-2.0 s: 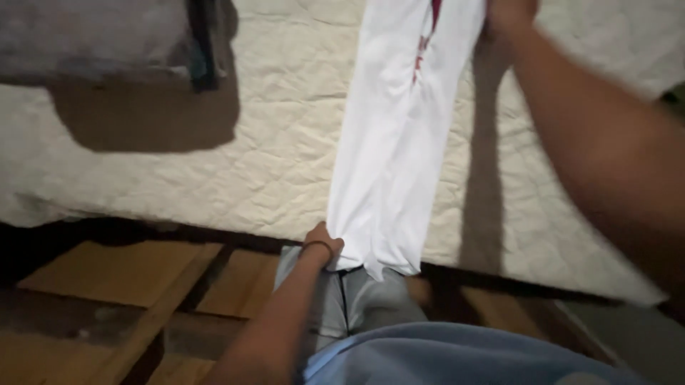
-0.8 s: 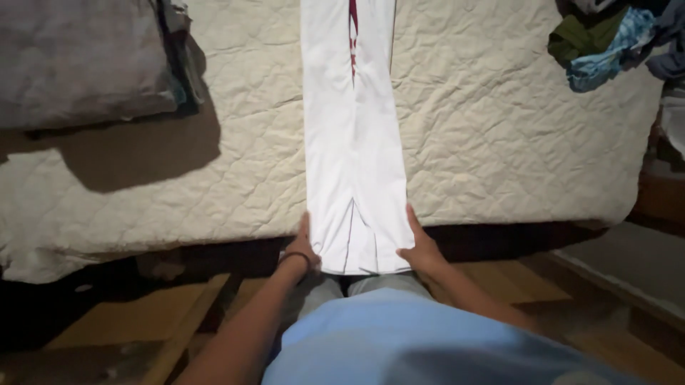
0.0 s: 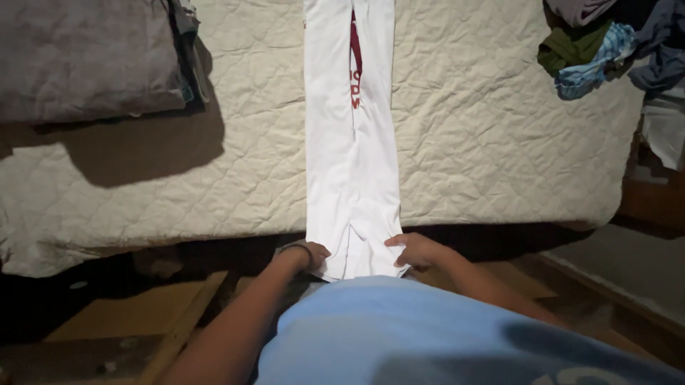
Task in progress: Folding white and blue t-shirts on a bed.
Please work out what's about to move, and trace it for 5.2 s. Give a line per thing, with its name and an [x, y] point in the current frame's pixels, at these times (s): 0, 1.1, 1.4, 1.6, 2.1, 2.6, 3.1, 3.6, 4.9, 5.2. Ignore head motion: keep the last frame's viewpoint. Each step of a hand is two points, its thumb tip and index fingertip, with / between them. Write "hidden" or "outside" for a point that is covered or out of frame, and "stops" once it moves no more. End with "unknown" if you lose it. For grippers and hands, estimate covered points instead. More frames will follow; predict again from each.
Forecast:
white t-shirt with maroon print: [351, 134] [353, 136] [351, 136] [353, 137] [352, 135] [351, 134] [347, 135] [345, 138] [342, 73] [341, 77]
left hand: [318, 266]/[329, 256] [340, 274]/[339, 269] [341, 273]/[339, 267] [340, 274]/[339, 270] [341, 282]/[353, 279] [333, 276]/[348, 271] [336, 276]/[348, 270] [325, 241]/[338, 239] [316, 73]/[289, 59] [310, 113]/[293, 106]
right hand: [398, 267]/[386, 246] [365, 270]/[365, 265] [368, 272]/[362, 260] [366, 275]/[356, 263] [363, 245]/[361, 240] [361, 281]/[350, 274] [373, 273]/[372, 267] [389, 246]/[377, 240] [377, 81]/[384, 70] [368, 104]/[370, 100]

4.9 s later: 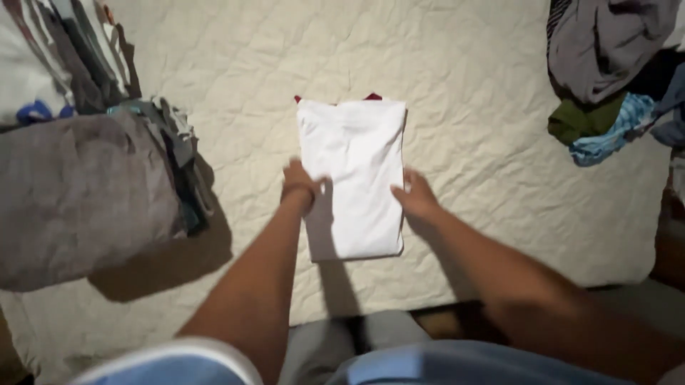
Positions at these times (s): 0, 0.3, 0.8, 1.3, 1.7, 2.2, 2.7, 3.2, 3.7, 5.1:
white t-shirt with maroon print: [354, 176] [352, 173] [350, 193] [359, 185] [350, 176] [350, 177] [347, 179] [348, 170] [345, 163] [383, 306]
left hand: [327, 177]/[298, 162] [323, 212]/[305, 203] [318, 205]/[299, 197] [304, 137]/[300, 128] [305, 126]/[298, 108] [311, 146]/[289, 139] [302, 135]/[292, 133] [308, 154]/[293, 159] [309, 175]/[303, 172] [300, 265]/[303, 244]
right hand: [391, 187]/[397, 170] [383, 205]/[385, 196] [387, 197]/[394, 177] [397, 132]/[400, 123] [391, 123]/[397, 113] [395, 149]/[398, 151] [385, 123]/[389, 118] [383, 160]/[394, 170] [383, 168]/[382, 168] [442, 308]/[439, 250]

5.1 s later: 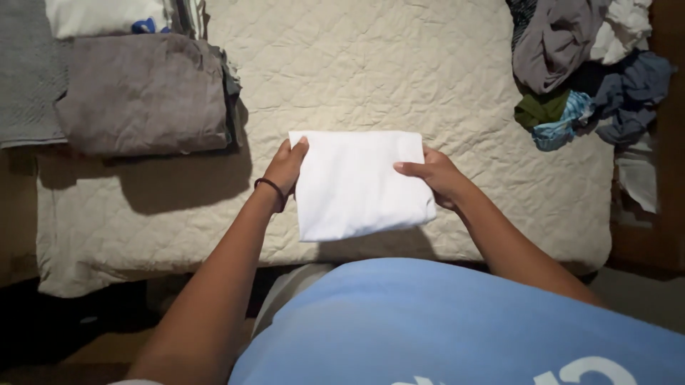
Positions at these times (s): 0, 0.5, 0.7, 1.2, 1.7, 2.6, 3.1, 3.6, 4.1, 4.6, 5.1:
white t-shirt with maroon print: [361, 182] [349, 187] [338, 176] [224, 104] [124, 28] outside outside outside outside stops
left hand: [308, 140]/[310, 143] [311, 184]/[267, 161] [279, 161]/[258, 150] [184, 124]/[151, 98] [70, 48]/[84, 54] outside unknown
right hand: [398, 165]/[399, 143] [378, 158]/[378, 148] [363, 147]/[361, 144] [232, 98]/[247, 63] [131, 24]/outside outside outside outside outside [230, 103]/[243, 76] [346, 164]/[358, 141]

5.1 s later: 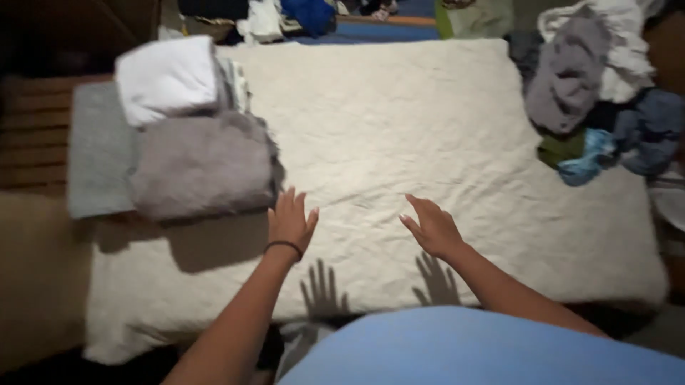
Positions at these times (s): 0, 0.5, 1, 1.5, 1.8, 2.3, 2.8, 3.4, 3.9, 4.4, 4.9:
light blue patterned t-shirt: [586, 158] [586, 158] [586, 158] [586, 158] [586, 158] [569, 162] [585, 154] [606, 134] [546, 175] [495, 178] [444, 186]
left hand: [316, 211]/[301, 194] [412, 216]/[397, 198] [450, 190]/[436, 174] [483, 194]/[467, 182] [503, 177]/[486, 165] [527, 161]/[508, 153] [530, 152]/[510, 145] [529, 166]/[509, 159] [511, 178]/[503, 154] [465, 187]/[463, 169] [443, 169]/[413, 166]
right hand: [402, 218]/[409, 196] [504, 224]/[509, 203] [528, 218]/[535, 202] [584, 194]/[589, 184] [587, 178]/[592, 177] [564, 167]/[562, 169] [592, 161]/[599, 160] [632, 146]/[625, 152] [571, 154]/[572, 157] [543, 130]/[538, 138] [576, 120]/[558, 131]

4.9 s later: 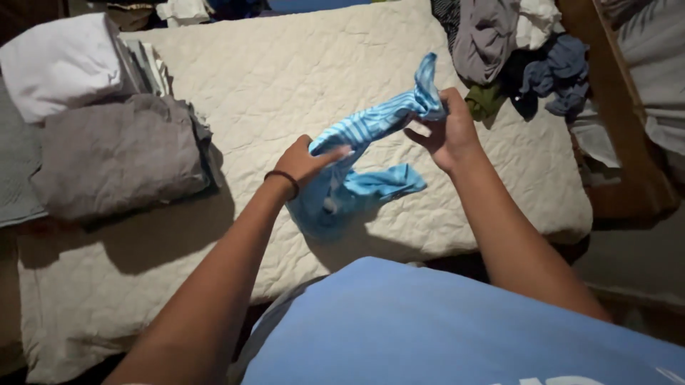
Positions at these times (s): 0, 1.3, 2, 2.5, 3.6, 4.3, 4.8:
light blue patterned t-shirt: [348, 171] [337, 165] [325, 193] [308, 163] [322, 168] [310, 157] [330, 187]
left hand: [338, 153]/[313, 154] [351, 145]/[347, 115] [320, 159]/[306, 112] [300, 84]/[304, 101] [293, 100]/[289, 97] [297, 87]/[318, 87] [323, 167]/[334, 162]
right hand: [442, 90]/[429, 102] [356, 104]/[353, 74] [351, 130]/[339, 123] [344, 133]/[338, 130] [351, 113]/[353, 110] [341, 124]/[343, 119] [356, 154]/[355, 147]

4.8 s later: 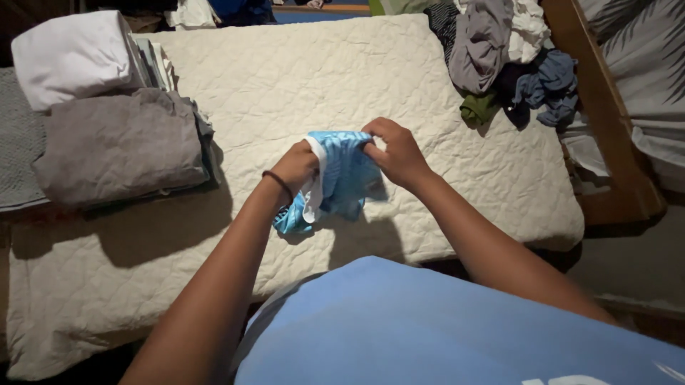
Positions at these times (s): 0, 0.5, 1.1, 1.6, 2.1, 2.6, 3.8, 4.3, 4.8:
light blue patterned t-shirt: [337, 176] [343, 175] [346, 169] [342, 166] [333, 164] [337, 182] [331, 192] [329, 195] [328, 198]
left hand: [329, 159]/[340, 155] [321, 169]/[320, 158] [260, 177]/[266, 177] [260, 188]/[255, 182] [238, 154]/[236, 161] [245, 219]/[238, 193] [235, 151]/[224, 146] [237, 156]/[233, 164] [226, 158]/[218, 158]
right hand: [363, 146]/[362, 139] [354, 126]/[352, 131] [419, 124]/[433, 116] [449, 114]/[450, 104] [430, 130]/[433, 121] [441, 141]/[427, 136] [411, 135]/[420, 135] [441, 125]/[440, 117] [434, 132]/[436, 124]

